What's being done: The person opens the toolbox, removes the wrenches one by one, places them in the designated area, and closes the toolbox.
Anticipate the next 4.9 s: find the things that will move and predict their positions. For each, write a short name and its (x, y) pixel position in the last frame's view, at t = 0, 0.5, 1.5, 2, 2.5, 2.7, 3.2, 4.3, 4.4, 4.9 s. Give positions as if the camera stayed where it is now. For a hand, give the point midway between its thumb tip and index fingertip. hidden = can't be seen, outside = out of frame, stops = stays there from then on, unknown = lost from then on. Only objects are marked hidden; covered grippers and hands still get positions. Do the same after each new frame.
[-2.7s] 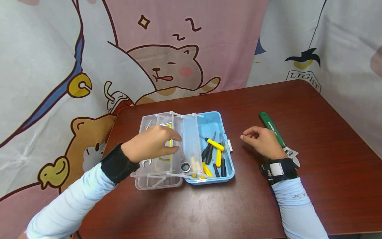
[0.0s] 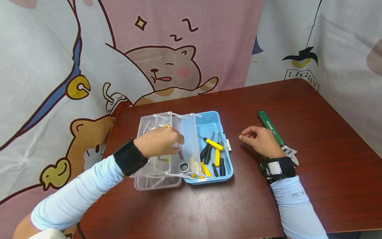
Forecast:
left hand: (180, 151) (181, 152) (182, 155) (182, 156) (185, 157) (184, 158) (186, 157) (188, 157) (189, 156) (186, 153)

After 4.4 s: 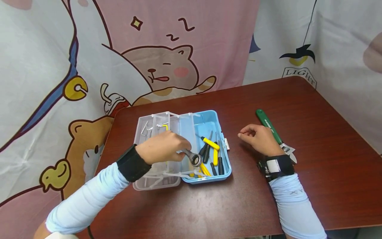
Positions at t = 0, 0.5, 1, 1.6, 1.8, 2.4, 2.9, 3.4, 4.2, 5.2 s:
silver double ring wrench: (182, 150) (180, 148) (178, 145) (175, 140) (175, 140) (178, 140) (182, 141) (187, 140) (194, 138) (204, 134)
left hand: (186, 156) (183, 152) (182, 149) (171, 140) (172, 139) (173, 137) (176, 139) (182, 138) (189, 133) (200, 129)

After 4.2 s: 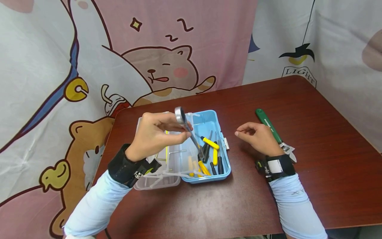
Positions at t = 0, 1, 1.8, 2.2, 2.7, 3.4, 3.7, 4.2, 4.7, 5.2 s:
silver double ring wrench: (192, 137) (202, 133) (210, 132) (214, 131) (219, 131) (223, 129) (224, 129) (226, 129) (227, 128) (230, 128)
left hand: (187, 132) (198, 128) (206, 126) (211, 125) (216, 123) (222, 123) (223, 123) (224, 122) (226, 121) (228, 120)

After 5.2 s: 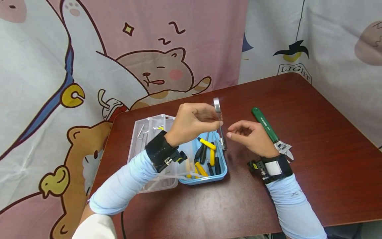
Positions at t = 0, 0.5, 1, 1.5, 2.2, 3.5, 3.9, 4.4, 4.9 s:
silver double ring wrench: (221, 128) (223, 127) (225, 127) (228, 128) (228, 129) (225, 126) (225, 125) (226, 124) (231, 122)
left hand: (219, 121) (222, 119) (224, 121) (228, 121) (227, 123) (109, 130) (82, 151) (96, 158) (104, 159)

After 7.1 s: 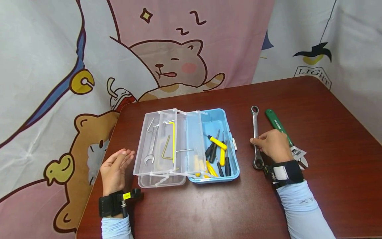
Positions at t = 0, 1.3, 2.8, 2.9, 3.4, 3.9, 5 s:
left hand: (123, 151) (123, 151) (124, 151) (124, 151) (122, 149) (131, 146) (151, 141)
right hand: (256, 143) (256, 147) (252, 136) stops

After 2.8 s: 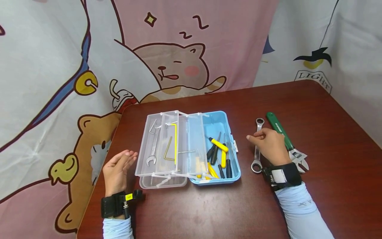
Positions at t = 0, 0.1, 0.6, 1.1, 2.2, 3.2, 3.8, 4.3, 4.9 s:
silver open-end wrench: (155, 141) (155, 141) (155, 141) (155, 141) (155, 141) (155, 142) (153, 142) (149, 143) (147, 142)
left hand: (126, 152) (126, 152) (125, 150) (134, 146) (153, 142) (155, 144) (153, 143) (151, 144) (149, 144)

